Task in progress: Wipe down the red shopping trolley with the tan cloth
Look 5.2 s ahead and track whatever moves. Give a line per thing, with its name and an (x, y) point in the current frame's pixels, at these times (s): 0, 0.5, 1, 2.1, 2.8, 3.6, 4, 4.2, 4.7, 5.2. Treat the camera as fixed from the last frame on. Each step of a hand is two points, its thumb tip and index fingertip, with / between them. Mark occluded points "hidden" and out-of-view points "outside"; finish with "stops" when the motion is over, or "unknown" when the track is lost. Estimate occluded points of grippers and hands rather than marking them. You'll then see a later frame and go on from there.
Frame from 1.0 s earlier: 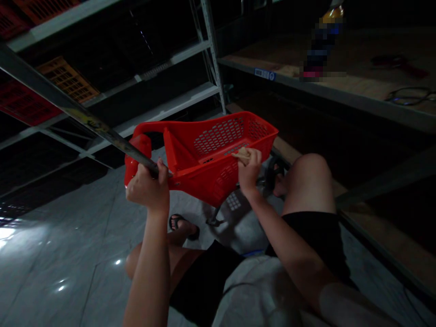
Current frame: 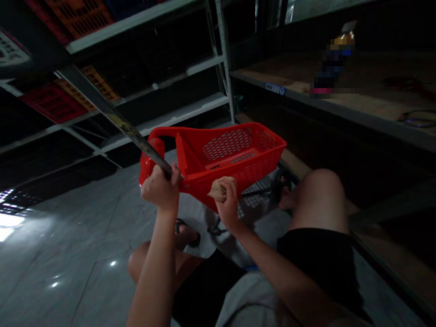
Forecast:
red shopping trolley: (218, 162) (217, 163) (211, 163) (205, 165) (206, 158) (194, 151) (201, 156) (199, 158) stops
tan cloth: (219, 190) (193, 181) (101, 77) (256, 143) (210, 174) (204, 139) (228, 145) (229, 142) (224, 100) (205, 152)
left hand: (172, 164)/(166, 173) (174, 167)/(172, 174) (176, 167)/(175, 174) (188, 169)/(175, 179) (194, 182)/(186, 177) (221, 164)/(212, 168) (195, 158)/(192, 149) (173, 156)/(171, 151) (174, 158)/(171, 153) (167, 161)/(172, 167)
right hand: (216, 196)/(216, 187) (195, 186)/(189, 175) (92, 87)/(83, 48) (266, 148)/(255, 142) (207, 177)/(197, 164) (210, 115)/(208, 117) (231, 138)/(227, 125) (233, 143)/(228, 131) (231, 107)/(224, 77) (212, 176)/(195, 153)

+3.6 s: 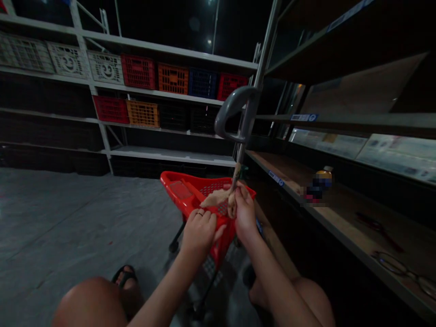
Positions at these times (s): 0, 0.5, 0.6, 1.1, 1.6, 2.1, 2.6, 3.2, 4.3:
tan cloth: (221, 198) (234, 209) (235, 207) (245, 177) (217, 209) (238, 221) (256, 211) (232, 210) (244, 193)
left hand: (222, 224)/(213, 224) (206, 208)/(206, 199) (187, 197)/(185, 191) (187, 199)/(185, 192) (182, 199)/(179, 204) (184, 203)/(183, 203) (202, 206)/(198, 210) (181, 208)/(177, 218) (220, 216)/(221, 226)
right hand: (234, 185)/(230, 183) (238, 205)/(238, 193) (238, 209)/(237, 197) (248, 184)/(250, 165) (213, 232)/(210, 206) (238, 231)/(231, 212) (257, 218)/(255, 206) (236, 222)/(230, 205) (251, 192)/(248, 187)

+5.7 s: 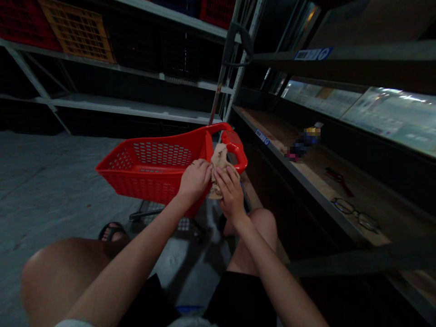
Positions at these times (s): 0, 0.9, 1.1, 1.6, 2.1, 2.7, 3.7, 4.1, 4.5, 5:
red shopping trolley: (170, 168) (169, 150) (172, 146) (175, 144) (177, 145) (179, 147) (184, 147) (184, 146) (182, 147) (179, 147)
tan cloth: (219, 168) (213, 153) (212, 137) (192, 145) (222, 142) (209, 156) (194, 178) (200, 170) (190, 182) (217, 140)
left hand: (210, 167)/(210, 168) (176, 150)/(175, 152) (176, 149)/(175, 150) (177, 151)/(179, 152) (180, 156)/(181, 154) (167, 153)/(164, 154) (175, 162)/(182, 150) (173, 160)/(180, 150) (166, 159)/(169, 156) (168, 161)/(171, 158)
right hand: (222, 188)/(214, 172) (207, 160)/(201, 155) (204, 154)/(200, 146) (191, 147)/(191, 143) (218, 146)/(217, 142) (207, 164)/(209, 155) (193, 179)/(196, 178) (206, 166)/(208, 166) (200, 169)/(199, 171) (213, 145)/(212, 140)

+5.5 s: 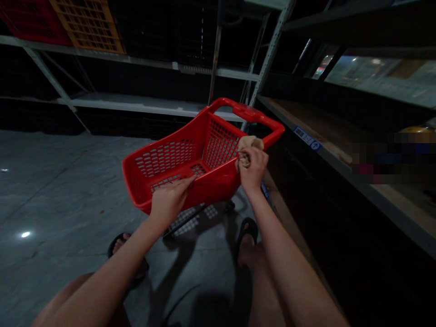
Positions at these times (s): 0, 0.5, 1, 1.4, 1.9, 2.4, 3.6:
red shopping trolley: (198, 162) (198, 160) (202, 160) (210, 159) (214, 160) (216, 158) (219, 157)
tan cloth: (248, 148) (221, 159) (215, 176) (232, 178) (224, 185) (209, 191) (212, 192)
left hand: (184, 189)/(194, 177) (189, 190)/(197, 177) (192, 194)/(197, 183) (201, 195)/(203, 184) stops
right hand: (242, 159)/(238, 152) (224, 169)/(215, 161) (218, 190)/(212, 173) (219, 194)/(220, 182) (214, 196)/(214, 187) (206, 202)/(205, 191) (201, 203)/(214, 182)

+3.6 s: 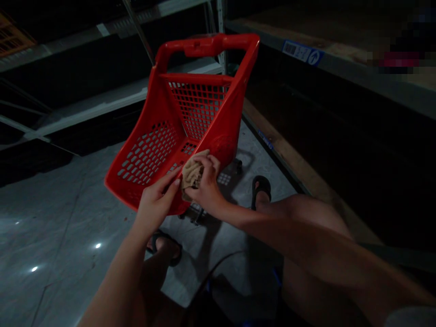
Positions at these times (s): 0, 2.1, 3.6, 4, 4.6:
red shopping trolley: (184, 132) (179, 136) (172, 138) (170, 136) (170, 133)
tan cloth: (194, 174) hidden (187, 211) (219, 133) (207, 154)
left hand: (179, 181)/(180, 170) (173, 171)/(174, 161) (162, 197)/(165, 200) (178, 198)/(180, 194) (174, 205)/(172, 200)

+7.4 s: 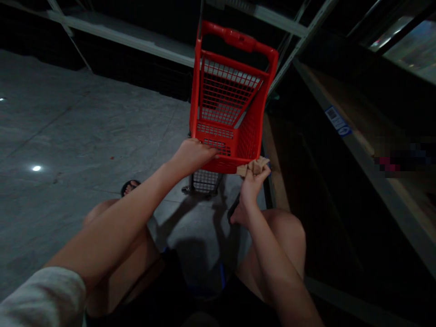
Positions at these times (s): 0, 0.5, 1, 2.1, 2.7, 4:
red shopping trolley: (226, 114) (223, 110) (222, 110) (245, 114) (244, 113) (206, 152)
tan cloth: (254, 168) (249, 172) hidden (237, 181) (231, 184) (202, 224)
left hand: (215, 157)/(212, 155) (226, 163)/(227, 160) (222, 161)/(221, 159) (234, 171)/(238, 167) (234, 169)/(231, 167) (190, 241)/(184, 225)

